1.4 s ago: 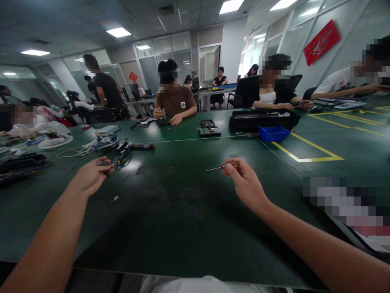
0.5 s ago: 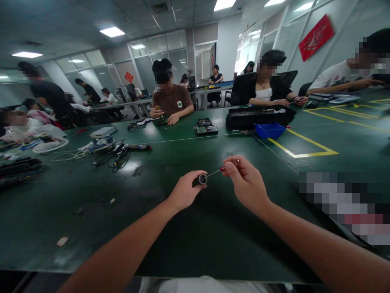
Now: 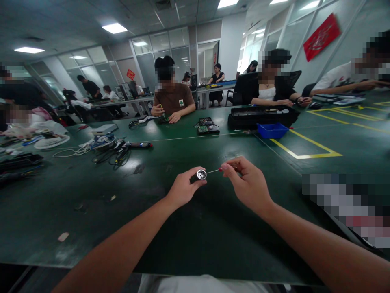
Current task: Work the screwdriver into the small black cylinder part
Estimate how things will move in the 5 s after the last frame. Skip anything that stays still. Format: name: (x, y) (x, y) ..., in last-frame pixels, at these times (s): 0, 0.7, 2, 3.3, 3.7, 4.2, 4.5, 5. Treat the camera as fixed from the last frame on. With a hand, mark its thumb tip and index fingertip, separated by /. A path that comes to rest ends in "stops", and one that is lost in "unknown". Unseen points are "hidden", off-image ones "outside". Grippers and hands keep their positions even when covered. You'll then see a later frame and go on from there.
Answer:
right hand: (222, 164)/(222, 167) (225, 160)/(225, 167) (223, 167)/(218, 169) (230, 157)/(226, 162) (221, 165)/(223, 170) (224, 165)/(219, 165) stops

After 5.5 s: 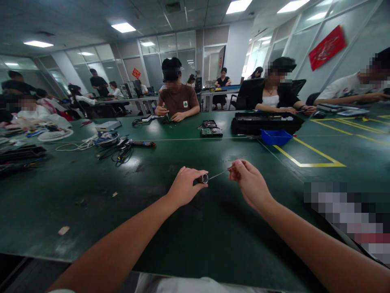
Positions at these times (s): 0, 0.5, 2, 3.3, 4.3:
small black cylinder with silver rim: (202, 179) (203, 181) (201, 179) (203, 179) (217, 182)
left hand: (207, 185)/(209, 173) (209, 187)/(209, 175) (205, 184)/(207, 174) (205, 185)/(206, 174) (222, 191)/(221, 181)
right hand: (234, 159)/(231, 166) (228, 164)/(229, 172) (235, 159)/(231, 166) (231, 166)/(228, 168) (237, 165)/(234, 159)

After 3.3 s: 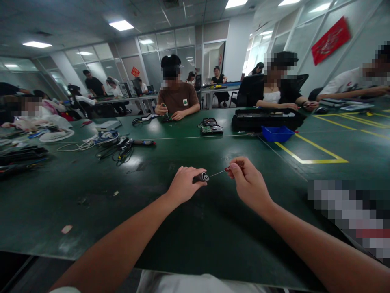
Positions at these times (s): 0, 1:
small red-handled screwdriver: (227, 169) (232, 160)
small black cylinder with silver rim: (203, 177) (218, 180)
left hand: (206, 183)/(207, 172) (223, 188)/(221, 179)
right hand: (231, 163)/(228, 166) (237, 162)/(234, 156)

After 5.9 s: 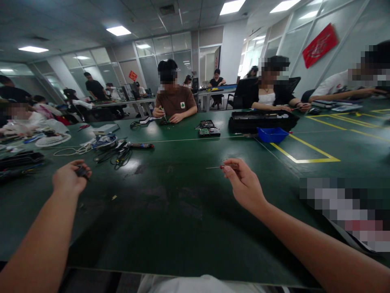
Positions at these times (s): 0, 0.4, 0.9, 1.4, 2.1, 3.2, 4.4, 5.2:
small red-handled screwdriver: (222, 167) (222, 167) (222, 173) (218, 175) (218, 177) (217, 179) (219, 171) (218, 175)
small black cylinder with silver rim: (81, 173) (156, 166) (195, 179) stops
left hand: (83, 166)/(80, 161) (158, 162)/(162, 156) (201, 188)/(204, 176) (202, 188)/(204, 175) (199, 186)/(202, 173) (201, 188)/(204, 176) stops
right hand: (226, 167)/(222, 164) (227, 167)/(223, 163) (226, 170)/(223, 168) (221, 172)/(220, 171) (219, 169)/(228, 189) (220, 172)/(214, 174) (223, 165)/(219, 169) (221, 172)/(216, 163)

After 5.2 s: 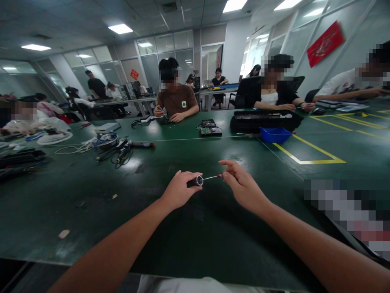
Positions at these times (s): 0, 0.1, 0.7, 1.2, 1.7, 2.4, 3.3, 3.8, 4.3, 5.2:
small red-handled screwdriver: (219, 176) (219, 176) (220, 178) (225, 171) (221, 173) (220, 180) (226, 171) (222, 175) (220, 176) (223, 174)
right hand: (223, 172)/(218, 163) (221, 172)/(217, 164) (223, 172)/(219, 167) (230, 163)/(226, 167) (224, 166)/(223, 172) (222, 177)/(215, 173) (232, 161)/(229, 167) (226, 171)/(224, 173) (224, 172)/(221, 174) (228, 171)/(226, 173)

